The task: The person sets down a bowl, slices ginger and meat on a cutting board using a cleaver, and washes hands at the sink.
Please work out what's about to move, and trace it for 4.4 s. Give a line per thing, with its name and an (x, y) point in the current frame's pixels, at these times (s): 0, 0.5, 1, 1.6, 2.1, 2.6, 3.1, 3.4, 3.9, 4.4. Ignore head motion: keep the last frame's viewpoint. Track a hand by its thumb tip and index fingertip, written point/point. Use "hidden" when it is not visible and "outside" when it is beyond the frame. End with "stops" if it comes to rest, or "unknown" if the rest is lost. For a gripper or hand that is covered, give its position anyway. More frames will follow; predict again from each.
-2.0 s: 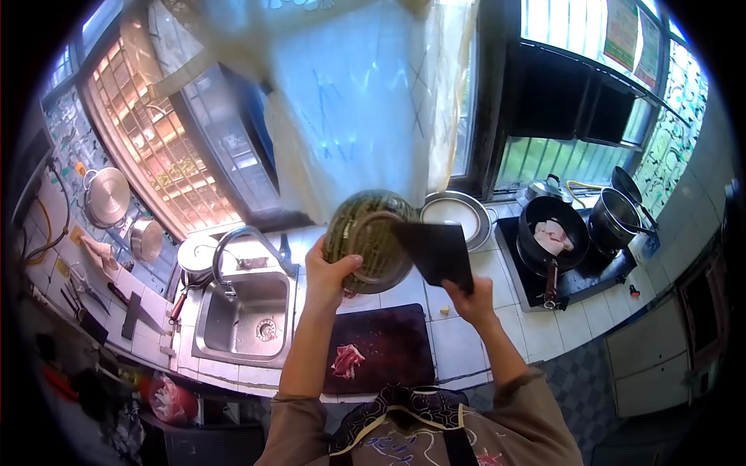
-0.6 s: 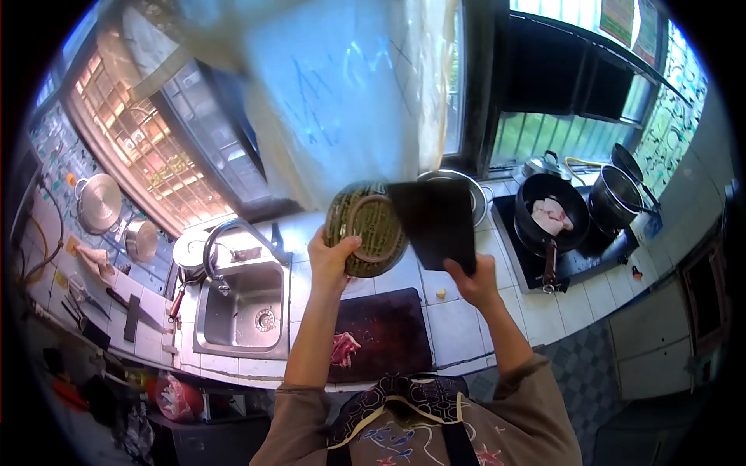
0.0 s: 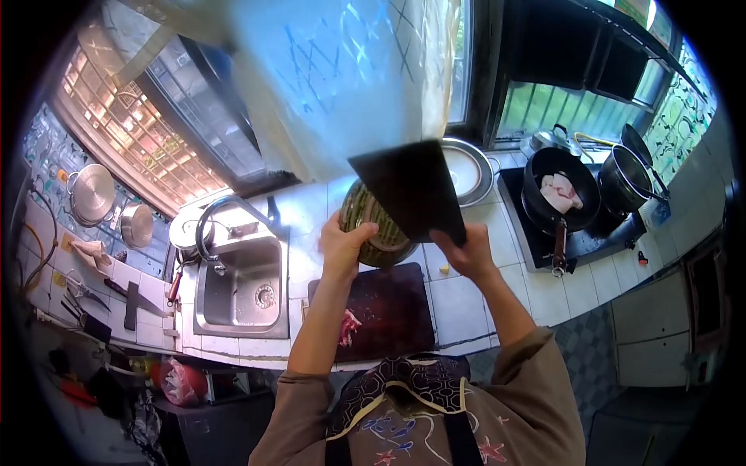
green patterned ceramic bowl: (375, 227) (408, 254) stops
dark steel cleaver: (414, 192) (493, 289) (485, 294) (383, 311) (440, 330) (430, 322) (368, 302) (326, 288) hidden hidden
left hand: (370, 225)/(360, 205) (398, 251)/(393, 245) (403, 262)/(385, 266) (334, 322)/(333, 318) (425, 284)/(430, 278) (428, 247)/(427, 242) (253, 298)/(253, 293) (234, 294)/(235, 289) (236, 277)/(238, 272) (236, 263)/(242, 268)
right hand: (435, 232)/(443, 230) (496, 319)/(500, 325) (490, 326)/(493, 336) (403, 339)/(412, 345) (443, 366)/(444, 375) (454, 360)/(455, 349) (398, 339)/(398, 320) (286, 256)/(281, 245) (277, 198)/(278, 197) (277, 198)/(278, 196)

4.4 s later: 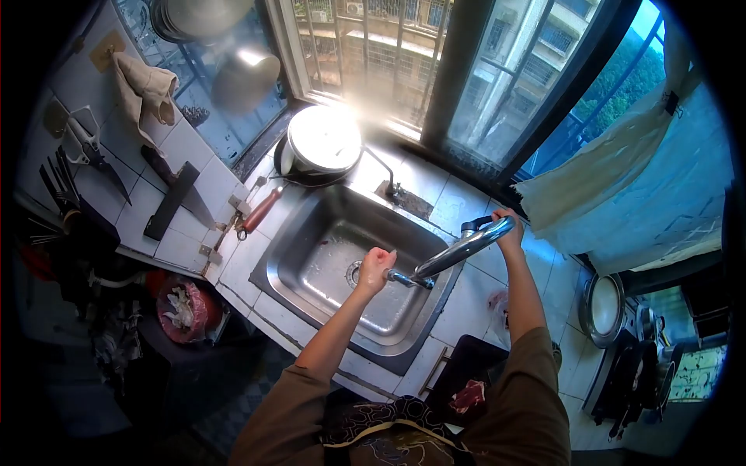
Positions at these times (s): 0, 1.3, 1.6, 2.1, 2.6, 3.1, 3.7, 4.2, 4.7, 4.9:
dark steel cleaver: hidden (522, 404) (549, 429) (550, 440) (550, 439) (536, 435) (544, 439) stops
left hand: (390, 251)/(390, 258) (392, 302)/(391, 295) (488, 392)/(486, 384) (483, 402)/(490, 396) (476, 399)/(481, 398) (471, 397)/(475, 395) (509, 420)/(517, 416) (506, 423)/(512, 418) stops
right hand: (494, 218)/(493, 215) (501, 426)/(522, 405) (514, 442)/(522, 421) (511, 453)/(529, 440) (511, 450)/(528, 439) (504, 447)/(518, 435) (511, 455)/(516, 440) (510, 454)/(511, 440) (521, 449)/(518, 442) (520, 451)/(517, 446)

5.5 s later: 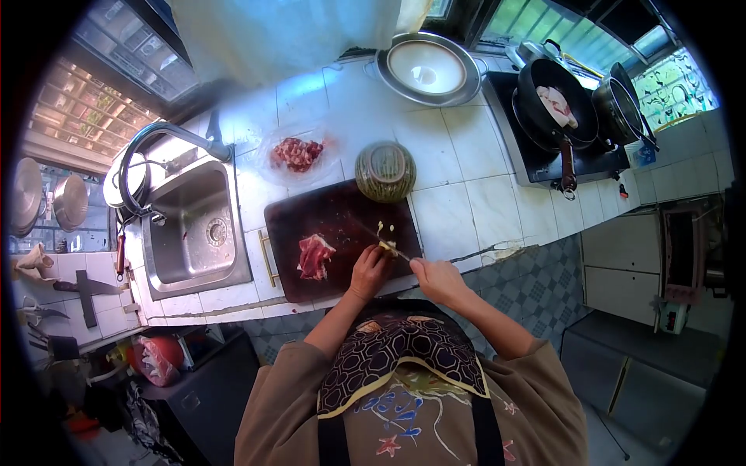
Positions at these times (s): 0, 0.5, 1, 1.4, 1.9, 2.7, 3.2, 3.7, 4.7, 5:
dark steel cleaver: (382, 240) (354, 234) (375, 243) (343, 231) (376, 247) (383, 219) (376, 256) (355, 261) (308, 248) (325, 258)
left hand: (389, 262)/(389, 252) (384, 267)/(388, 256) (386, 264)/(388, 254) (386, 269)/(388, 257) (384, 267)/(388, 259) (373, 236)/(371, 228) (312, 233)/(312, 228) (301, 249)/(299, 243) (319, 262)/(320, 249) (319, 259)/(322, 244)
right hand: (413, 262)/(417, 269) (384, 258)/(394, 259) (410, 268)/(414, 272) (374, 249)/(385, 255) (413, 271)/(420, 278) (410, 244)/(411, 256) (405, 280)/(415, 254) (390, 288)/(394, 280) (330, 278)/(346, 261) (343, 288)/(359, 275)

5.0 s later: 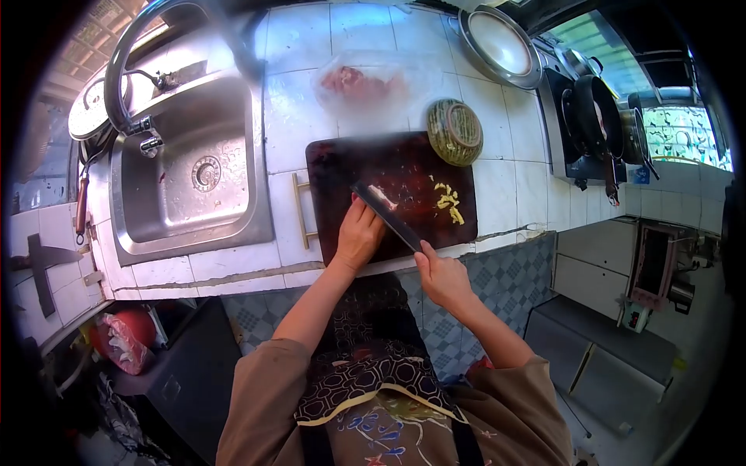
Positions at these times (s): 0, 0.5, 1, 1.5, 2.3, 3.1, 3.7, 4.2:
dark steel cleaver: (388, 218) (377, 204) (389, 220) (388, 219) (387, 218) (397, 191) (340, 179) (347, 182)
right hand: (417, 256)/(426, 242) (407, 248)/(415, 231) (409, 261)/(421, 248) (410, 254)/(418, 246) (414, 258)/(424, 247) (409, 223)/(411, 222) (370, 219)/(383, 211) (373, 223)/(393, 217)

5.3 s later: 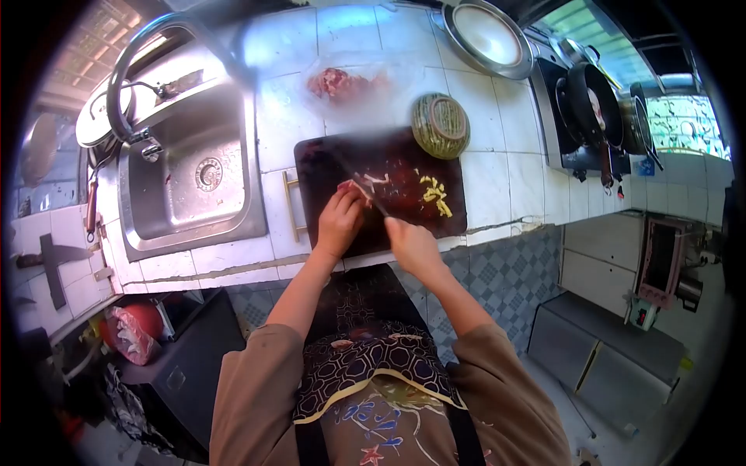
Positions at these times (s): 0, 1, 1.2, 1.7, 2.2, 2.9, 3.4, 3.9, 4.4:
dark steel cleaver: (359, 184) (350, 195) (343, 190) (329, 171) (320, 160) (364, 215) (365, 216) (354, 200) (330, 178)
slab of raw red meat: (353, 191) (353, 193) (352, 191) (352, 186) (347, 170) (353, 195) (352, 194) (351, 188) (351, 187)
right hand: (386, 221)/(398, 226) (373, 237)/(387, 230) (367, 228)/(382, 222) (354, 207)/(368, 210) (348, 198)/(364, 203) (383, 253)/(401, 248) (380, 254)/(399, 256) (375, 235)/(389, 231) (354, 215)/(372, 210)

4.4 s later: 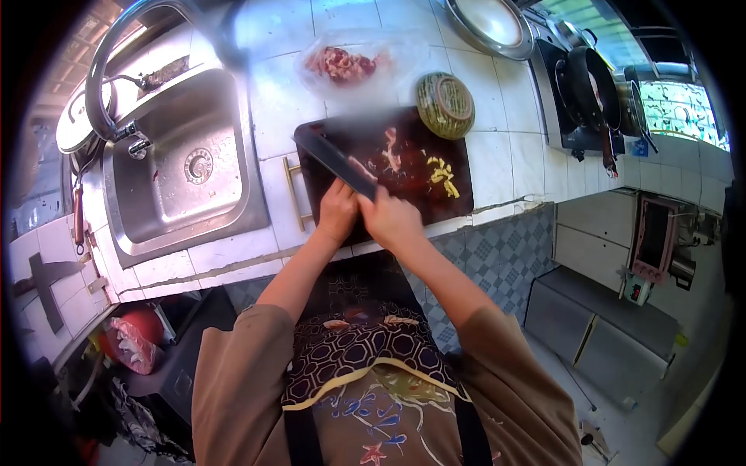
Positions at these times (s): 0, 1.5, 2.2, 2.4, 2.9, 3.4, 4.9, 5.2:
dark steel cleaver: (336, 162) (325, 154) (370, 196) (327, 149) (333, 150) (395, 192) (329, 152) (356, 183)
right hand: (364, 200)/(381, 194) (356, 196)/(371, 196) (386, 225)/(398, 235) (353, 191)/(371, 203) (360, 190)/(372, 202) (415, 226)/(415, 236) (352, 190)/(369, 194) (374, 222)/(390, 234)

